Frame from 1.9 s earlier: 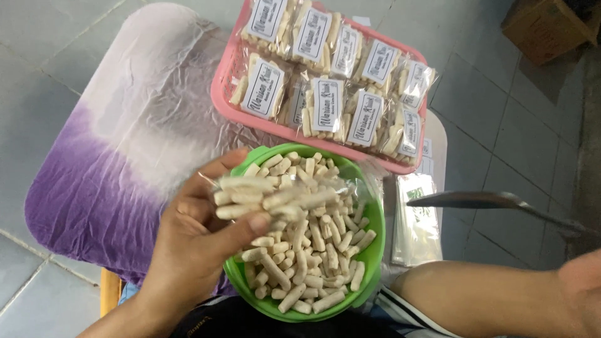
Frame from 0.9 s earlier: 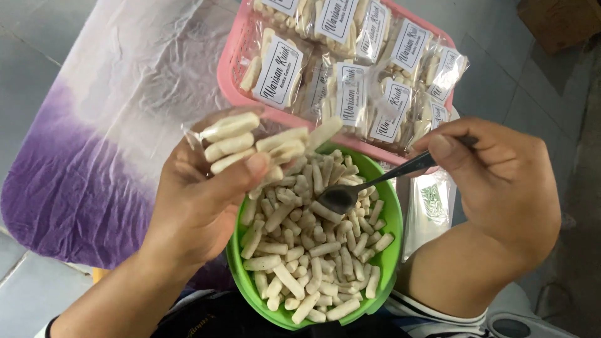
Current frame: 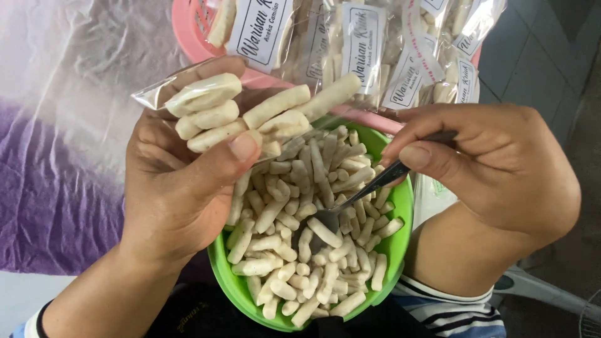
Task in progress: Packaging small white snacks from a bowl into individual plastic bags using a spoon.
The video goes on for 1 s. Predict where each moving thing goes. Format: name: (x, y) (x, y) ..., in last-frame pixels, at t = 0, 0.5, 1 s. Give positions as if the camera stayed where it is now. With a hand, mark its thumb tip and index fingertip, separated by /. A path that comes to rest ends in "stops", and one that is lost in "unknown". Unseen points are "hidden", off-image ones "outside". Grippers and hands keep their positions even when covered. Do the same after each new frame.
clear plastic bag of white snacks: (268, 111) (279, 111) (306, 148)
metal spoon: (371, 188) (427, 171) (582, 156)
left hand: (250, 152)/(238, 88) (261, 157)/(249, 73) (281, 189)/(271, 102)
right hand: (404, 157)/(393, 152) (518, 105)/(490, 105) outside

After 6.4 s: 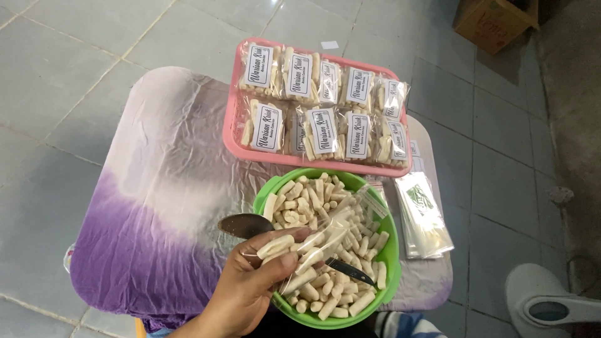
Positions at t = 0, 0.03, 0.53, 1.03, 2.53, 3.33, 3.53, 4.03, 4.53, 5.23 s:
clear plastic bag of white snacks: (310, 244) (310, 243) (297, 220) (302, 216) (304, 224) (311, 224) (299, 208) (321, 201) (343, 208) (324, 195)
metal spoon: (296, 246) (296, 245) (279, 221) (284, 215) (288, 222) (298, 222) (284, 206) (311, 197) (338, 208) (560, 135)
left hand: (292, 263)/(304, 234) (292, 263)/(305, 234) (279, 240)/(288, 209) (283, 234)/(295, 205) (289, 239)/(305, 209) (297, 237)/(311, 210) (288, 224)/(299, 194) (306, 210)/(321, 183) (324, 222)/(337, 194) (313, 214)/(317, 176)

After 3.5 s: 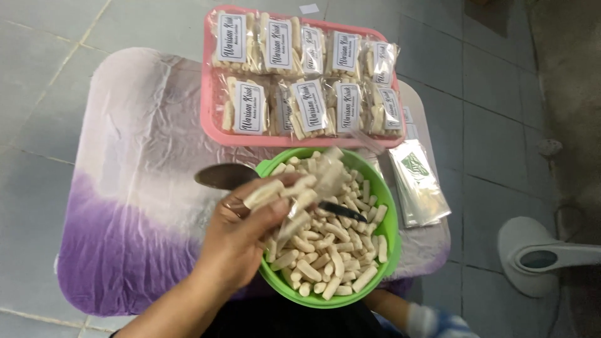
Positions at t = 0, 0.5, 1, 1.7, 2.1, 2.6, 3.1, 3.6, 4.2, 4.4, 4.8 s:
clear plastic bag of white snacks: (296, 192) (318, 184) (341, 189) (320, 176) (325, 177) (327, 178) (320, 176) (324, 185) (320, 189) stops
metal spoon: (280, 192) (307, 180) (337, 189) (565, 94) (502, 165) (476, 168) (469, 172) (457, 172) (446, 168) (441, 175) (430, 181)
left hand: (286, 211)/(294, 178) (303, 194)/(316, 165) (323, 205)/(335, 174) (311, 198)/(311, 157) (310, 205)/(299, 152) (313, 200)/(300, 148) (304, 193)/(298, 145) (309, 199)/(308, 157) (306, 190)/(309, 174) (307, 191)/(312, 177) (301, 184)/(306, 167)
right hand: (386, 273)/(377, 271) (451, 288)/(454, 241) (381, 223)/(381, 197) outside outside/(576, 202) (596, 203)/(578, 184) (556, 207)/(573, 180) (568, 164)/(548, 155) (547, 165)/(528, 153) (542, 170)/(514, 162) (543, 203)/(518, 194)

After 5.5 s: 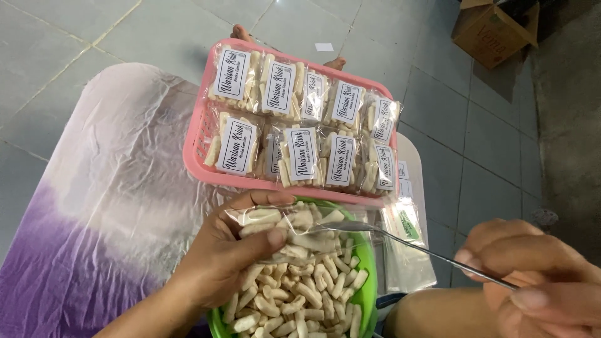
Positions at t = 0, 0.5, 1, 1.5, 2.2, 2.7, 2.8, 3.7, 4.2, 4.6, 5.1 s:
clear plastic bag of white snacks: (291, 230) (292, 233) (294, 237) (296, 235) (292, 227) (291, 228) (290, 228) (260, 181) (269, 179) stops
metal spoon: (418, 249) (431, 242) (419, 253) (424, 253) (420, 230) (433, 233) (431, 233) (419, 228) (398, 234) (396, 233) (405, 232)
left hand: (280, 238)/(288, 200) (281, 241)/(290, 216) (285, 251)/(292, 218) (287, 250)/(289, 218) (285, 238)/(287, 207) (282, 238)/(283, 194) (281, 241)/(285, 190) (250, 202)/(239, 156) (248, 203)/(241, 154) (241, 204)/(236, 158) (240, 206)/(235, 161)
right hand: (527, 311)/(528, 300) (540, 306)/(549, 283) (560, 291)/(536, 285) (588, 287)/(539, 275) (596, 288)/(533, 265) (587, 284)/(548, 266) (595, 279)/(540, 265) (456, 237)/(446, 222) (425, 248)/(415, 230) (428, 250)/(421, 234) (439, 253)/(432, 231)

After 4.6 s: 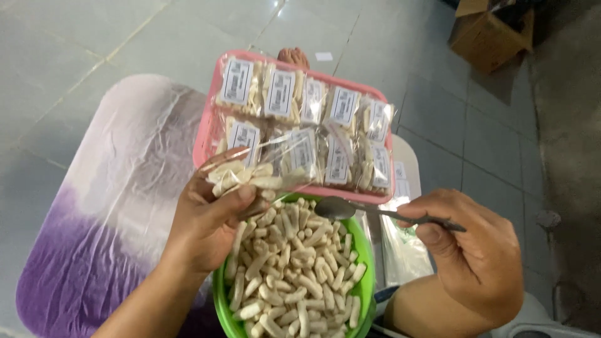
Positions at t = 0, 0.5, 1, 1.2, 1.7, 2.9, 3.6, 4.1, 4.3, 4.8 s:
clear plastic bag of white snacks: (268, 174) (267, 174) (268, 175) (269, 174) (261, 179) (269, 187) (268, 182) (274, 195) (274, 199) (281, 209)
metal spoon: (387, 213) (395, 211) (392, 213) (391, 213) (382, 214) (339, 195) (389, 194) (457, 220) (462, 208) (422, 209)
left hand: (246, 194)/(240, 154) (245, 196)/(240, 156) (245, 198)/(243, 157) (247, 197)/(246, 156) (243, 198)/(241, 155) (257, 201)/(252, 160) (246, 194)/(247, 155) (258, 203)/(256, 164) (259, 204)/(258, 166) (264, 211)/(271, 173)
right hand: (415, 227)/(410, 213) (425, 227)/(419, 210) (419, 230)/(414, 213) (420, 229)/(415, 213) (410, 224)/(406, 210) (373, 176)/(361, 172) (452, 161)/(434, 160) (575, 195)/(544, 196) (588, 196)/(551, 193) (521, 204)/(496, 197)

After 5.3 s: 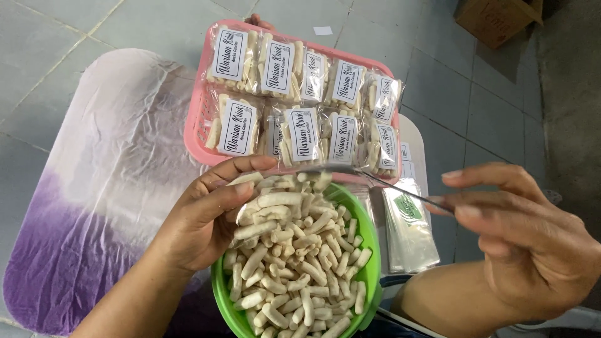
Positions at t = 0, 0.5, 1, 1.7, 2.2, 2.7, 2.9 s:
metal spoon: (399, 190) (424, 190) (418, 193) (455, 208) (420, 197) (428, 193) (426, 197)
left hand: (248, 192)/(270, 165) (248, 194)/(272, 166) (251, 206)/(272, 166) (258, 214)/(272, 168) (257, 213)/(269, 169) (250, 223)/(272, 169) (257, 220)/(275, 169)
right hand: (484, 242)/(466, 218) (540, 257)/(513, 233) (545, 256)/(509, 230) (585, 251)/(538, 233) (559, 257)/(516, 226) (574, 248)/(530, 228) (578, 258)/(529, 233)

